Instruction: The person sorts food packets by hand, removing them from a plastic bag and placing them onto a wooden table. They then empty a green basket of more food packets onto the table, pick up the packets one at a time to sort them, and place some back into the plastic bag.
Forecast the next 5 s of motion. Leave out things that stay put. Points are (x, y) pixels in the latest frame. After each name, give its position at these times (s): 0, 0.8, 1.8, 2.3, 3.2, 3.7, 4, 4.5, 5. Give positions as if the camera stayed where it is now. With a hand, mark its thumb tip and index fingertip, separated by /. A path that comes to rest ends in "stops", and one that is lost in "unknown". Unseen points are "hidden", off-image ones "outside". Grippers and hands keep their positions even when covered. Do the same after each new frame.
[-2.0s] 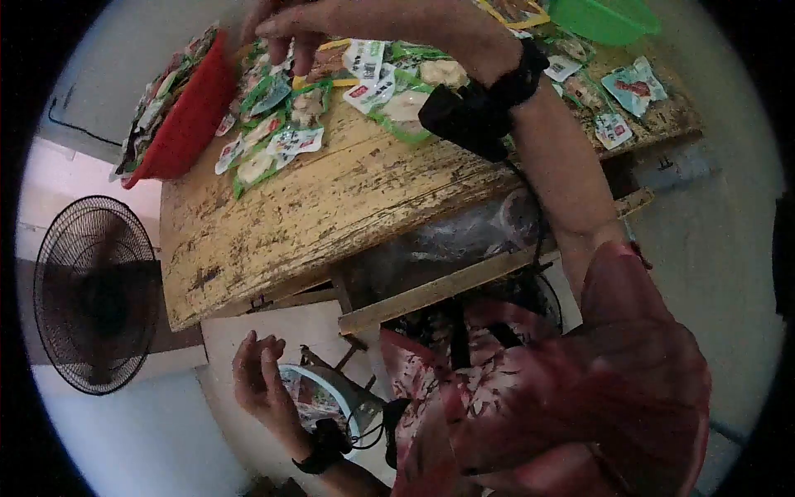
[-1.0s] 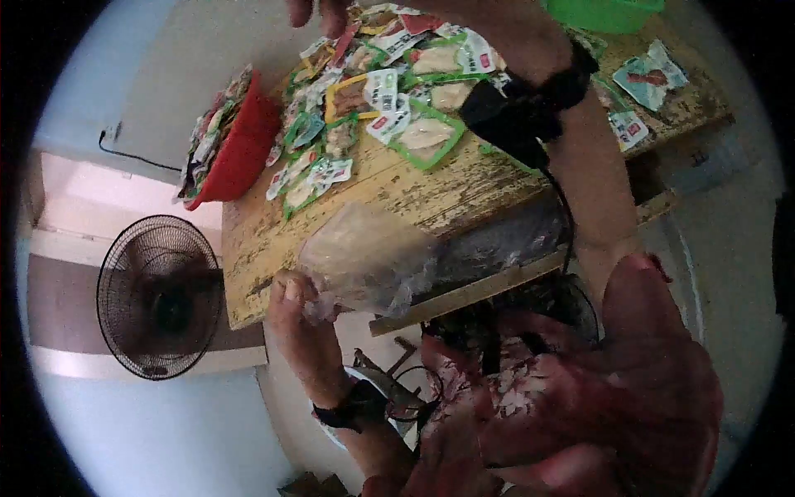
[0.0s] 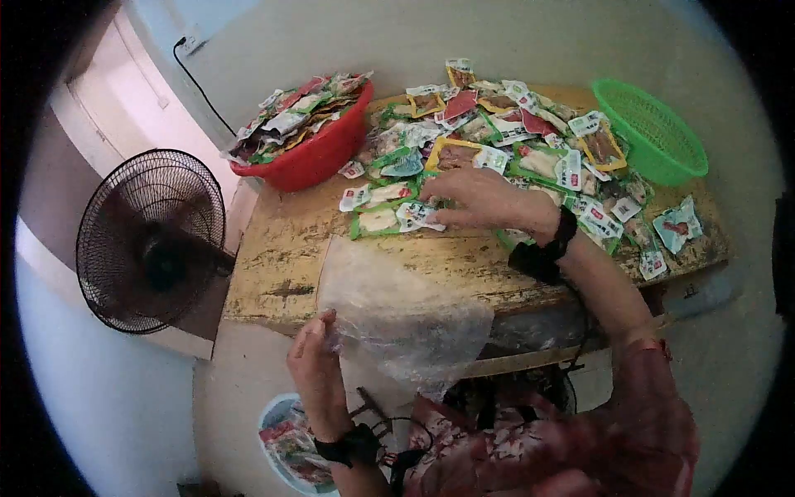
clear plastic zip bag: (404, 317) (414, 316) (463, 245) (444, 260) (484, 242) (453, 262) (476, 243) (478, 231) (476, 247)
green packet of pale food chunks: (431, 186) (472, 159) (474, 355) (488, 295) (496, 241) (474, 247) (464, 250) (468, 240) (440, 255)
left hand: (323, 329)/(321, 309) (331, 322)/(320, 305) (423, 308)/(406, 309) (377, 264)/(382, 272) (480, 234)/(471, 231) (485, 270)/(482, 253) (527, 287)/(530, 265) (476, 271)/(472, 249) (547, 314)/(554, 281)
right hand: (438, 217)/(431, 196) (495, 154)/(481, 126) (494, 312)/(471, 290) (522, 264)/(515, 241) (523, 260)/(529, 234) (487, 275)/(485, 258) (499, 235)/(495, 223) (512, 243)/(507, 231) (483, 279)/(473, 247)

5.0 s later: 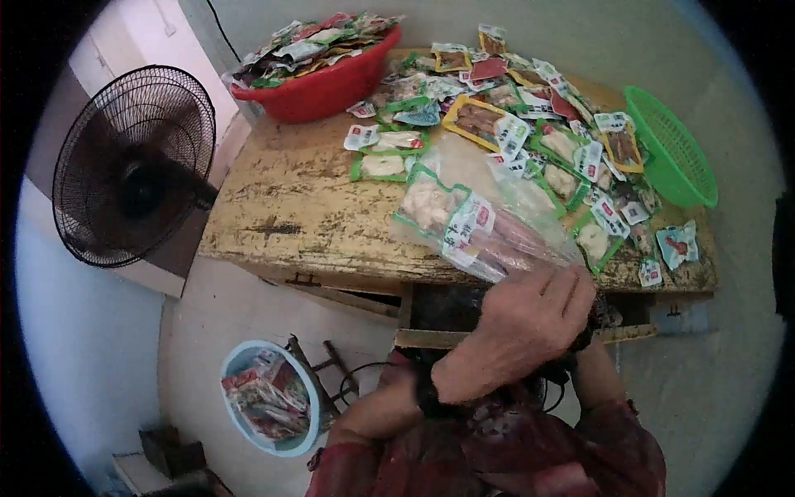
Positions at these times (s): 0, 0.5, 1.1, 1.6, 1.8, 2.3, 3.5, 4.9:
clear plastic zip bag: (478, 214) (466, 229) (474, 227) (466, 219) (459, 225) (484, 236) (473, 229) (474, 225)
green packet of pale food chunks: (445, 214) (434, 232) (443, 231) (431, 242) (421, 243) (454, 239) (436, 230) (430, 238)
left hand: (560, 297)/(576, 264) (555, 304)/(557, 271) (414, 198)/(400, 176) (396, 172)/(396, 177) (391, 179)/(384, 175) (442, 250)/(444, 212) (441, 255)/(431, 212) (426, 250)/(409, 188)
right hand: (494, 247)/(488, 212) (468, 231)/(466, 199) (494, 232)/(483, 204) (476, 238)/(470, 216) (468, 231)/(463, 216) (501, 249)/(483, 224) (582, 162)/(574, 158) (512, 67)/(496, 66)

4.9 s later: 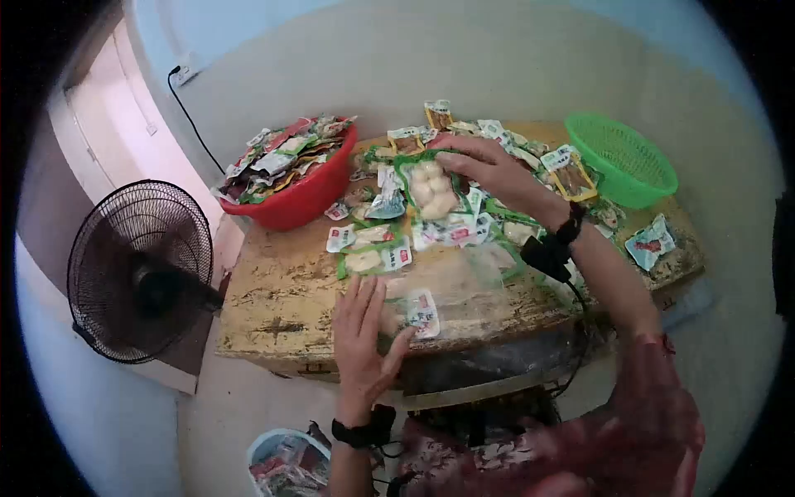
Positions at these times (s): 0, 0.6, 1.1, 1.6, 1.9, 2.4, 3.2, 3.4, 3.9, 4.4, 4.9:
clear plastic zip bag: (441, 298) (472, 271) (472, 271) (478, 284) (477, 288) (447, 296) (453, 281) (446, 283) (451, 284) (462, 281) (466, 278)
green packet of pale food chunks: (407, 317) (427, 311) (427, 311) (427, 311) (435, 315) (419, 327) (453, 309) (453, 312) (451, 313) (460, 304) (464, 304)
green packet of round white food: (435, 196) (464, 302) (556, 257) (532, 281) (480, 288) (459, 295) (432, 266) (425, 268) (427, 273) (416, 271) (417, 268)
left hand: (407, 327)/(381, 282) (457, 317)/(437, 298) (483, 318)/(457, 292) (503, 309)/(502, 306) (512, 313)/(512, 307) (501, 306)/(496, 297) (454, 335)/(449, 305) (442, 336)/(447, 310) (433, 331)/(428, 294) (464, 325)/(441, 278) (463, 324)/(442, 278)
right hand: (441, 159)/(431, 159) (522, 288)/(496, 258) (581, 264)/(575, 260) (556, 280)/(546, 281) (512, 287)/(502, 290) (486, 289)/(488, 288) (464, 268)/(458, 241) (452, 268)/(449, 246) (468, 263)/(465, 254) (482, 303)/(478, 298) (526, 262)/(531, 245)

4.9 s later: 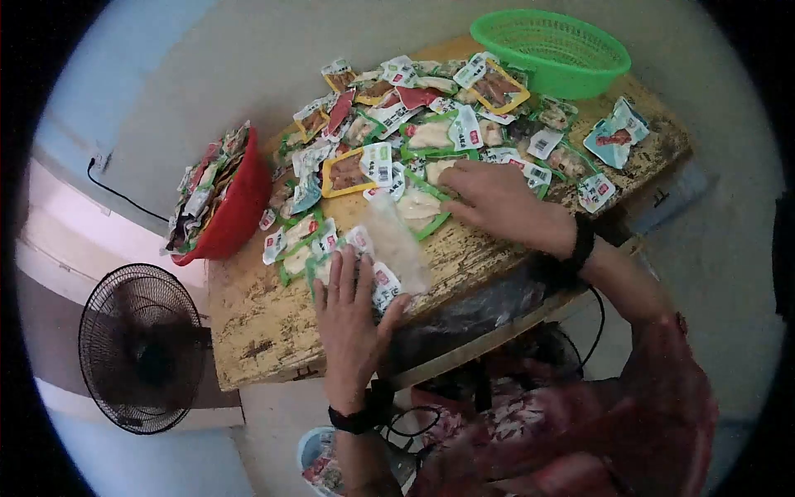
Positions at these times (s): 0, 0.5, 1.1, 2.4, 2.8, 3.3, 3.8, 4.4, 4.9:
clear plastic zip bag: (379, 255) (377, 265) (377, 265) (377, 265) (364, 268) (345, 299) (357, 298) (362, 308) (356, 271)
green packet of pale food chunks: (376, 288) (374, 310) (374, 310) (374, 310) (374, 310) (324, 337) (310, 349) hidden hidden
green packet of round white food: (333, 258) (339, 267) (339, 267) (339, 267) (339, 267) (323, 285) (322, 287) (335, 282) (332, 259)
green packet of chicken feet: (414, 205) (414, 213) (495, 259) (485, 214) (458, 239) (392, 263) (388, 284) (381, 306) (365, 284)
left hand: (402, 298)/(364, 258) (387, 317)/(348, 278) (450, 340)/(424, 311) (428, 273)/(389, 261) (414, 270)/(403, 265) (424, 273)/(413, 266) (428, 292)/(415, 281) (404, 345)/(340, 309) (371, 313)/(343, 277)
right hand: (452, 207)/(452, 185) (441, 259)/(423, 215) (518, 286)/(514, 255) (510, 210)/(499, 210) (483, 227)/(470, 230) (414, 245)/(409, 250) (417, 272)/(413, 264) (400, 286)/(402, 277) (378, 263)/(366, 238)

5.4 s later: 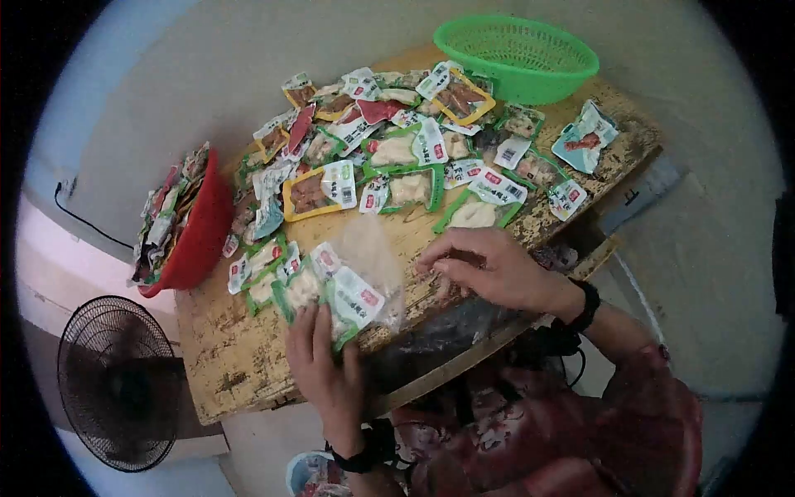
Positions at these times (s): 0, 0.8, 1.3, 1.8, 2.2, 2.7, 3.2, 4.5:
clear plastic zip bag: (344, 283) (337, 284) (335, 287) (325, 289) (325, 289) (325, 289) (325, 289) (329, 311)
green packet of chicken feet: (345, 308) (339, 307) (339, 308) (301, 335) (301, 335) (301, 335) (301, 335) (321, 343)
yellow packet of chicken wing tips: (457, 94) (452, 95) (434, 100) (338, 219) (326, 295) (370, 318) (484, 179) (315, 285)
left hand: (348, 341)/(325, 308) (349, 341)/(318, 311) (352, 342)/(316, 310) (344, 343)/(296, 308) (332, 328)/(322, 309) (346, 348)/(354, 332) (387, 302)/(356, 279) (416, 293)/(405, 286)
right hand: (442, 265)/(425, 263) (462, 114)/(478, 97) (454, 114)/(457, 109) (387, 261)/(372, 243) (384, 329)/(364, 306) (414, 304)/(397, 272) (521, 189)/(512, 173) (332, 278)/(348, 266)

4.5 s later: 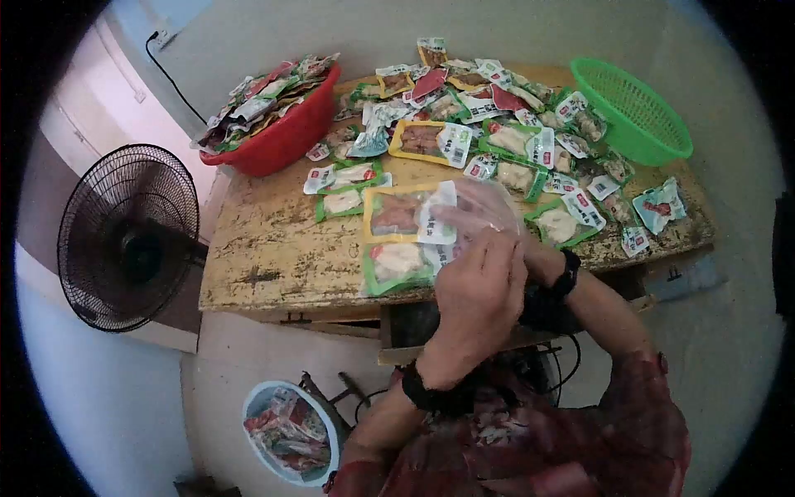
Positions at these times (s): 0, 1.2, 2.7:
clear plastic zip bag: (437, 234) (468, 236) (373, 241)
green packet of chicken feet: (404, 263) (427, 267) (355, 251)
yellow packet of chicken wing tips: (411, 214) (452, 219) (404, 217)
left hand: (517, 251)/(514, 241) (438, 249)/(456, 171) (369, 270)/(344, 238)
right hand: (437, 212)/(447, 211) (542, 271)/(532, 264) (432, 253)/(418, 204)

